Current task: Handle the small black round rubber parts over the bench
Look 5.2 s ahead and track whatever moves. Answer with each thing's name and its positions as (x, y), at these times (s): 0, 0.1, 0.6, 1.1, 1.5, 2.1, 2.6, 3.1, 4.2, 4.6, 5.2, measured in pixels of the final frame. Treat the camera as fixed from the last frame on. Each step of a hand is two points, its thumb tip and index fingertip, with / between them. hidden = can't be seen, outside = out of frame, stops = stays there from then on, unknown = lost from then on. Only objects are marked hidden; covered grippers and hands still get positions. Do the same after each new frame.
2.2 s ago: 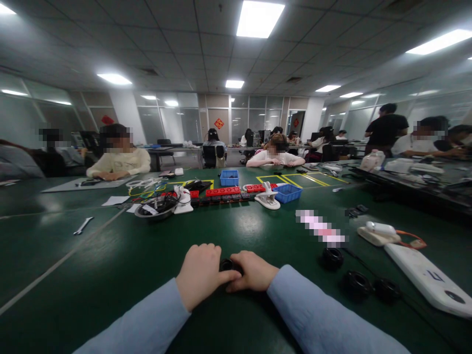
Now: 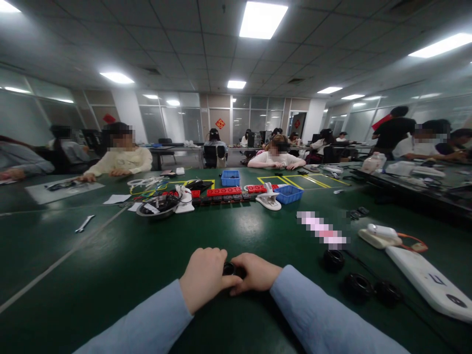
left hand: (242, 276)/(223, 267) (243, 273)/(220, 269) (222, 283)/(240, 268) (227, 282)/(232, 268) (238, 277)/(222, 267) (228, 287)/(241, 267) (229, 291)/(234, 271) (240, 277)/(223, 266) (235, 278)/(226, 264) (237, 274)/(233, 251) (221, 280)/(233, 262)
right hand: (230, 299)/(232, 279) (231, 298)/(233, 279) (231, 299)/(225, 277) (230, 299)/(224, 276) (229, 297)/(233, 277) (234, 300)/(231, 282) (233, 302)/(229, 280) (230, 298)/(233, 278) (231, 296)/(230, 276) (231, 294)/(232, 276) (231, 297)/(224, 270)

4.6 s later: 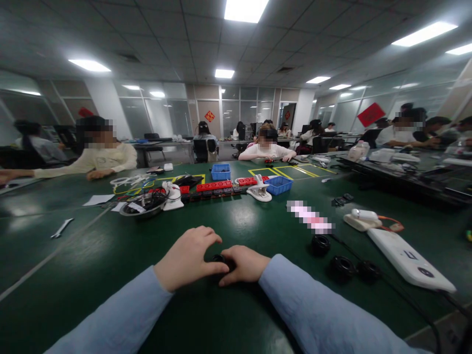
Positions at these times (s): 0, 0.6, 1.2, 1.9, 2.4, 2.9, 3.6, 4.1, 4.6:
black round rubber part: (222, 262) (220, 266) (220, 263) (224, 280) (221, 265) (221, 263) (222, 272) (221, 264) (222, 264)
left hand: (226, 267)/(221, 245) (210, 275)/(223, 256) (233, 271)/(211, 261) (212, 295)/(234, 273) (223, 277)/(216, 262) (229, 269)/(224, 246) (215, 283)/(230, 268) (224, 274)/(215, 262) (219, 277)/(228, 258)
right hand: (221, 288)/(222, 270) (221, 291)/(214, 265) (220, 289)/(222, 269) (230, 305)/(223, 283) (221, 293)/(223, 270) (222, 291)/(225, 270) (225, 297)/(219, 273) (221, 291)/(224, 269) (222, 290)/(219, 269)

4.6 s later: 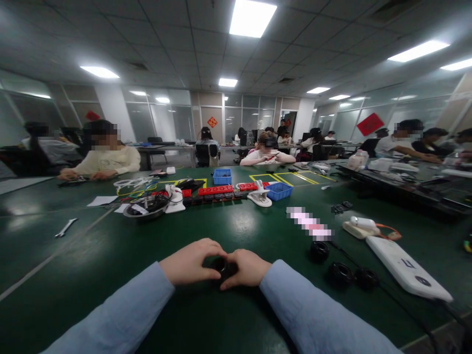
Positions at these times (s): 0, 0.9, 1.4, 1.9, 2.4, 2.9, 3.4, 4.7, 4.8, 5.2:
black round rubber part: (223, 266) (218, 264) (222, 266) (219, 283) (222, 268) (220, 266) (220, 284) stops
left hand: (219, 278)/(229, 260) (218, 274)/(214, 260) (225, 262)/(218, 252) (209, 295)/(224, 275) (225, 278)/(217, 265) (226, 267)/(215, 258) (210, 298)/(229, 278) (204, 292)/(225, 269) (206, 294)/(226, 272) (213, 295)/(217, 277)
right hand: (222, 292)/(219, 271) (211, 287)/(222, 271) (216, 290)/(223, 271) (218, 311)/(219, 285) (217, 296)/(221, 272) (218, 293)/(225, 275) (223, 308)/(220, 286) (221, 303)/(224, 282) (222, 305)/(226, 286) (222, 308)/(223, 285)

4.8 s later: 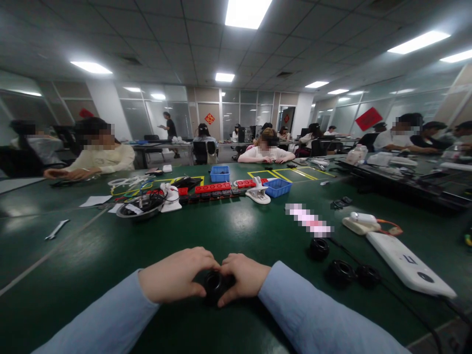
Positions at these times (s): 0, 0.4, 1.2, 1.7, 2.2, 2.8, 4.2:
black round rubber part: (215, 283) (216, 283) (218, 264) (219, 275) (218, 276) (216, 266) (220, 267)
left hand: (201, 298)/(223, 274) (209, 299)/(213, 279) (228, 269)/(205, 269) (208, 284)/(226, 271) (212, 285)/(218, 270) (226, 276)/(211, 262) (230, 272)/(214, 264)
right hand: (219, 308)/(224, 287) (218, 312)/(220, 287) (215, 289)/(225, 272) (219, 300)/(217, 276) (219, 303)/(219, 279) (216, 295)/(223, 274) (218, 295)/(224, 277)

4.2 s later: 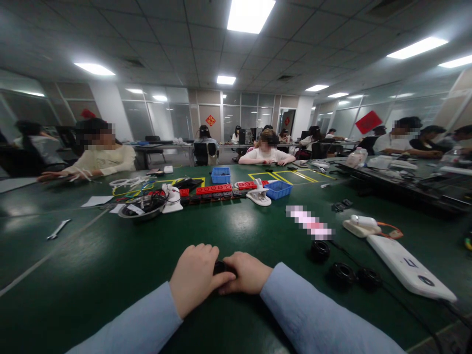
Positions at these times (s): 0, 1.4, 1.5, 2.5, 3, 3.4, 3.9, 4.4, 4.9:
black round rubber part: (221, 268) (228, 252) (236, 242) (280, 235) (287, 236) (291, 240) (288, 241) (290, 239) (294, 260)
left hand: (232, 273)/(216, 265) (230, 267)/(226, 238) (234, 268)/(230, 239) (295, 247)/(289, 240) (295, 245)/(288, 236) (298, 250)/(290, 240) (298, 253)/(291, 242) unknown
right hand: (220, 297)/(225, 278) (225, 272)/(226, 259) (229, 257)/(231, 246) (281, 229)/(269, 216) (281, 231)/(290, 222) (290, 234)/(290, 220) (290, 238)/(281, 230) (287, 229)/(288, 233) (289, 260)/(289, 251)

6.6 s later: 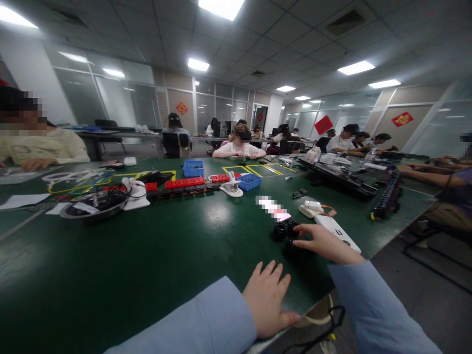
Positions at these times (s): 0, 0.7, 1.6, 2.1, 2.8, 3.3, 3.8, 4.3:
black round rubber part: (294, 246) (248, 285) (181, 234) (181, 238) (182, 256) (180, 266) (179, 279) (182, 263)
right hand: (294, 238)/(293, 229) (247, 299)/(242, 281) (184, 219)/(182, 230) (181, 231)/(185, 231) (186, 239)/(190, 246) (181, 247)/(186, 254) (169, 275)/(172, 277) (177, 270)/(178, 254)

